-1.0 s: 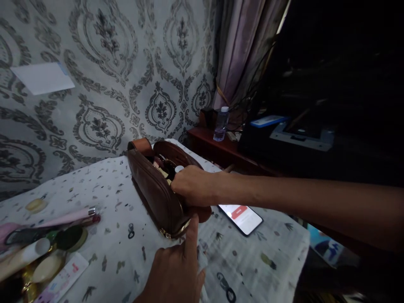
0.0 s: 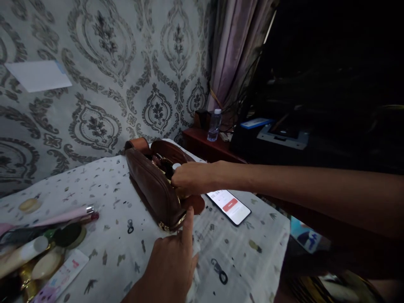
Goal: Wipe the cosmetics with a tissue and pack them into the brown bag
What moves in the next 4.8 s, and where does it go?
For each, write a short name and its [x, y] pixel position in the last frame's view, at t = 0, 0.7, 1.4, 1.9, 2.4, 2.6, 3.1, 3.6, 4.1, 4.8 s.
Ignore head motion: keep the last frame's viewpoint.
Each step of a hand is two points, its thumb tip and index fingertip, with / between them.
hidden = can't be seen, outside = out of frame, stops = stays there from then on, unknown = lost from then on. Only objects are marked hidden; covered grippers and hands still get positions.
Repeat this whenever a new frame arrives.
white tissue: [195, 274] [196, 259] hidden hidden hidden hidden hidden [180, 241] [166, 222] [162, 222]
brown leather bag: [162, 185] [162, 185] [162, 185] [162, 185] [162, 185] [162, 185] [162, 185] [167, 183] stops
left hand: [189, 254]/[189, 208] [187, 254]/[189, 209] [183, 256]/[187, 211] [189, 255]/[191, 212] [189, 257]/[191, 211] [185, 261]/[189, 212] [185, 258]/[188, 212] [173, 241]/[185, 208] [151, 219]/[168, 194] [150, 221]/[164, 194]

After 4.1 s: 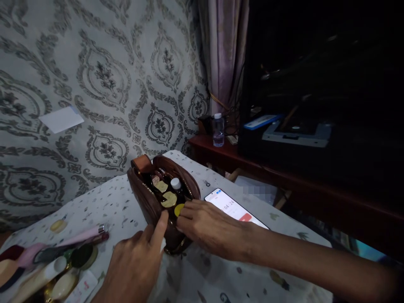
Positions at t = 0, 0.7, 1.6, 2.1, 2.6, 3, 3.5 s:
white tissue: [162, 245] [159, 245] outside outside outside [1, 270] hidden
peach jar with navy lid: [8, 274] [8, 274] [8, 274] [8, 274] [8, 274] outside hidden
left hand: [147, 241]/[164, 212] [145, 244]/[161, 213] outside/[160, 262] outside outside [7, 268]/[3, 261] unknown
right hand: [184, 226]/[186, 232] [183, 227]/[184, 235] [189, 253]/[175, 245] outside outside outside outside

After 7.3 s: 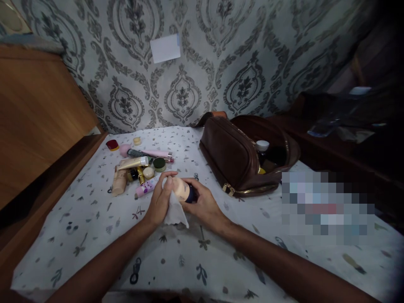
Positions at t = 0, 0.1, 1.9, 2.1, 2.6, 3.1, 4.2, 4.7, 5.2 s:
white tissue: [175, 210] [180, 209] [164, 203] [171, 204] [164, 206] [228, 120] [232, 124] stops
peach jar with navy lid: [184, 191] [183, 186] [177, 191] [183, 189] [178, 197] [285, 143] [235, 115] hidden hidden
brown leather bag: [245, 156] [245, 156] [245, 156] [245, 156] [245, 156] [245, 156] [247, 163] stops
left hand: [171, 176]/[176, 175] [179, 183]/[176, 173] [166, 169]/[178, 173] [178, 182]/[176, 171] [170, 176]/[170, 178] [245, 117]/[234, 124] [234, 125]/[229, 129] [233, 124]/[230, 127] [236, 123]/[233, 122]
right hand: [174, 201]/[177, 182] [175, 197]/[179, 181] [175, 197]/[177, 179] [175, 201]/[185, 182] [180, 211]/[179, 190] [286, 160]/[292, 127] [238, 127]/[236, 118] [231, 134]/[224, 127] [245, 125]/[236, 122]

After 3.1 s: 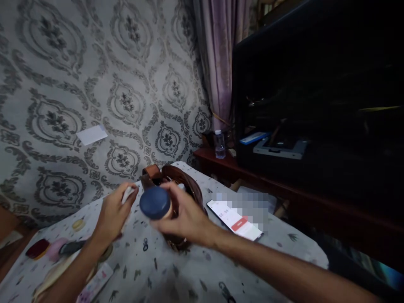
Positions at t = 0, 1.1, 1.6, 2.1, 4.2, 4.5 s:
white tissue: [128, 194] [153, 181] [154, 180] [154, 178] [58, 271] [75, 258]
peach jar with navy lid: [157, 205] [156, 171] hidden hidden [156, 179] [156, 179]
cream tube with white cap: [62, 268] [62, 268] [62, 268] [62, 268] [62, 268] [71, 260]
brown leather bag: [177, 195] [177, 209] [177, 209] [177, 209] [172, 203] [172, 203]
left hand: [137, 189]/[139, 191] [154, 182]/[154, 185] [154, 180]/[154, 183] [156, 179]/[156, 177] [56, 278]/[68, 255] [67, 273]/[81, 247]
right hand: [149, 226]/[155, 194] [159, 181]/[157, 173] [161, 185]/[156, 180] [163, 178]/[158, 176] unknown

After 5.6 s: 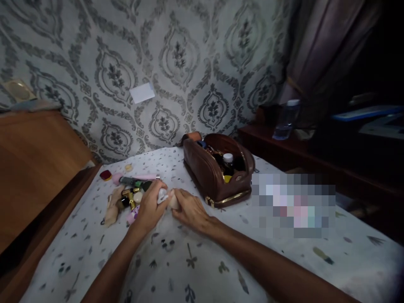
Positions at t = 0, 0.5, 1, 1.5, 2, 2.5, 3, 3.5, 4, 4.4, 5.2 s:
white tissue: [162, 197] [149, 220] [151, 215] [158, 210] [160, 209] [157, 212] [145, 208] [163, 212] [139, 203] [157, 213] [142, 204]
cream tube with white cap: [173, 201] [167, 207] [163, 205] [169, 203] [167, 204] [167, 208] [163, 209] [167, 209] [158, 212] [163, 214] [155, 212]
left hand: [170, 190]/[167, 192] [154, 183]/[158, 198] [155, 187]/[158, 194] [157, 190]/[158, 188] [158, 192]/[161, 191] [158, 199]/[162, 199] [148, 223]/[152, 206] [162, 213]/[166, 205] [144, 209]/[148, 201] [155, 219]/[163, 205] [142, 207]/[146, 194]
right hand: [175, 209]/[171, 199] [174, 214]/[164, 198] [163, 221]/[160, 205] [163, 217]/[163, 199] [166, 212]/[162, 204] [171, 212]/[168, 203] [178, 213]/[171, 202] [172, 216]/[173, 211] [171, 221]/[172, 214] [165, 221]/[172, 216] [162, 209]/[163, 216]

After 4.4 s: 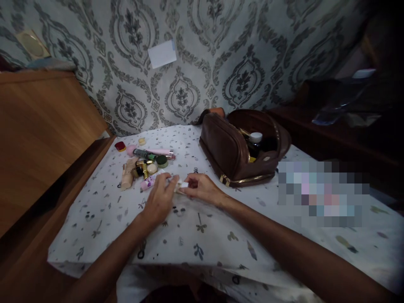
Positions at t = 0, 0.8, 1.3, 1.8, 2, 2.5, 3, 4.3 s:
white tissue: [173, 183] [160, 173] [158, 171] [159, 177] [160, 184] [164, 194] [197, 166] [232, 145]
cream tube with white cap: [179, 185] [172, 181] [172, 176] [173, 171] [168, 174] [172, 175] [261, 153] hidden
left hand: [170, 188]/[179, 177] [159, 176]/[164, 165] [156, 172]/[158, 159] [162, 177]/[158, 166] [154, 173]/[157, 166] [176, 188]/[174, 188] [211, 155]/[203, 171] [237, 146]/[241, 136]
right hand: [180, 191]/[187, 188] [179, 179]/[179, 186] [182, 177]/[179, 184] [183, 175]/[180, 185] [183, 182]/[176, 182] [175, 192]/[172, 185] [292, 136]/[268, 143] unknown

